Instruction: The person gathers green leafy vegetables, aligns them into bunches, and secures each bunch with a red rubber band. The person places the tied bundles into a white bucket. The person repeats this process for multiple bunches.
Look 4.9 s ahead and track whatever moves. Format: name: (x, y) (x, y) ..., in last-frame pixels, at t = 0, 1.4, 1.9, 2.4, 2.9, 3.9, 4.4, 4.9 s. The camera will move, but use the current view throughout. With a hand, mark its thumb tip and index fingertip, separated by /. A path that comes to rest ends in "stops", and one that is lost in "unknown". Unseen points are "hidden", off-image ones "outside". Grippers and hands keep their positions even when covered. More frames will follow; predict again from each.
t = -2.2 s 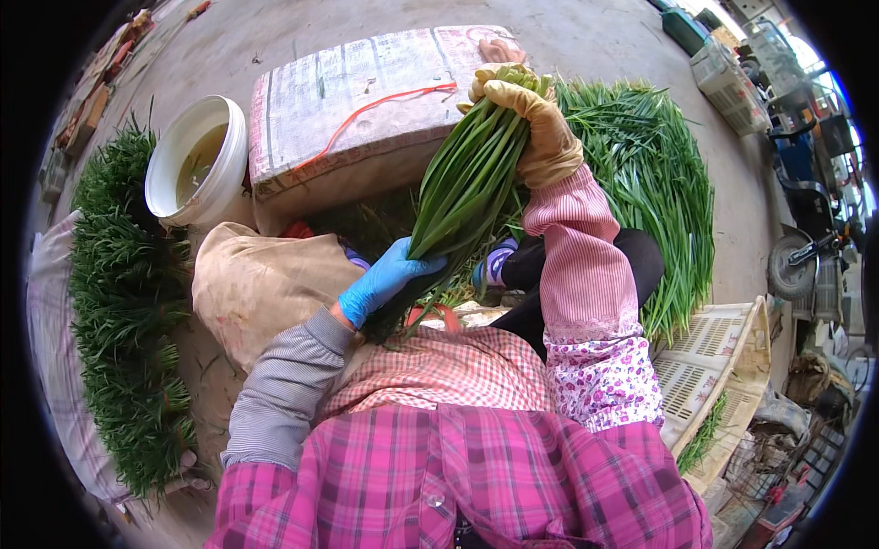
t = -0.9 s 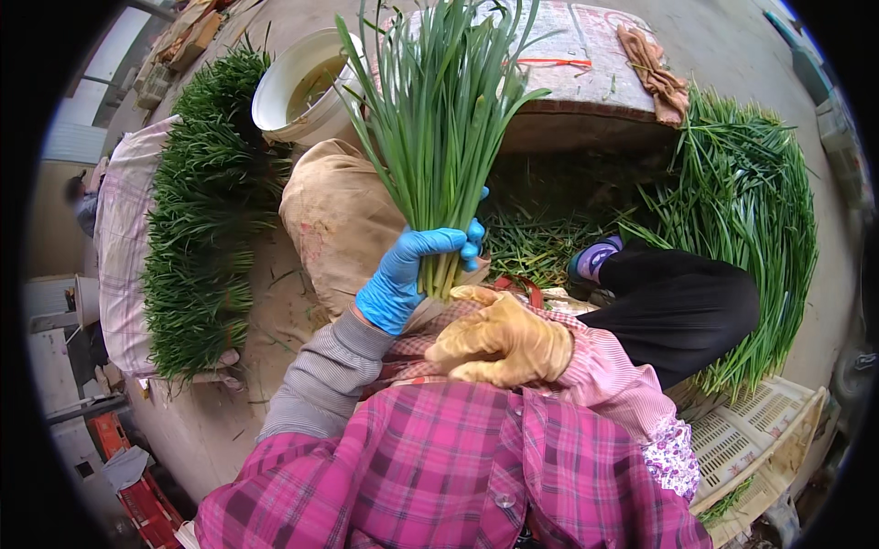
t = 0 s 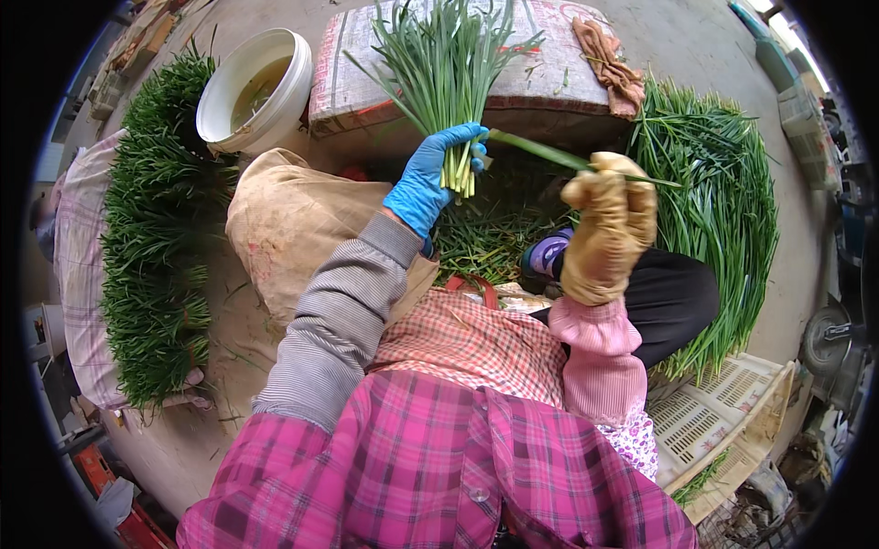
bunch of green chives: (446, 82) (463, 105) (460, 101) (464, 103) (469, 113) stops
left hand: (468, 125)/(481, 126) (490, 164)/(500, 165) (486, 160)/(494, 161) (496, 164)/(491, 158) (486, 162)/(490, 157) (478, 158)/(489, 157) (478, 160)/(498, 158) (478, 161)/(498, 161)
right hand: (611, 174)/(604, 156) (491, 174)/(492, 174) (493, 171)/(498, 165) (525, 153)/(538, 153) (501, 159)/(500, 149) (501, 164)/(501, 150) (499, 116)/(497, 114) (489, 106)/(493, 110)

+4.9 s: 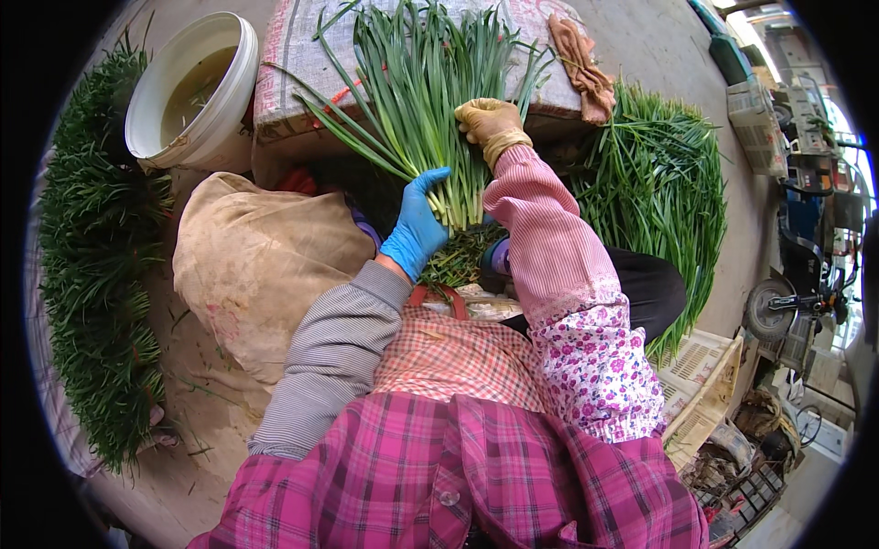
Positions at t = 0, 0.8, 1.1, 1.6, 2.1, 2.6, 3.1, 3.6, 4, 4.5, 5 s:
bunch of green chives: (433, 113) (441, 109) (437, 109) (446, 112) (436, 104) (454, 123) (452, 133) (456, 135) (462, 139) (457, 131) (451, 130)
short single chive leaf: hidden (462, 245) (409, 308) hidden hidden hidden hidden hidden hidden hidden hidden
left hand: (442, 169)/(462, 167) (457, 159)/(478, 165) (456, 166)/(469, 171) (463, 174)/(469, 177) (458, 180)/(459, 172) (449, 197)/(446, 177) (465, 210)/(461, 191) (468, 214)/(464, 196) (476, 220)/(479, 199) (475, 217)/(470, 200) (461, 196)/(462, 190)
right hand: (452, 106)/(455, 110) (460, 268)/(461, 260) (419, 349)/(408, 345) (471, 202)/(476, 204) (477, 189)/(484, 180) (453, 184)/(460, 184) (456, 197)/(455, 192) (459, 201)/(471, 191) (468, 200)/(480, 190) (483, 180)/(498, 162) (488, 166)/(494, 155)

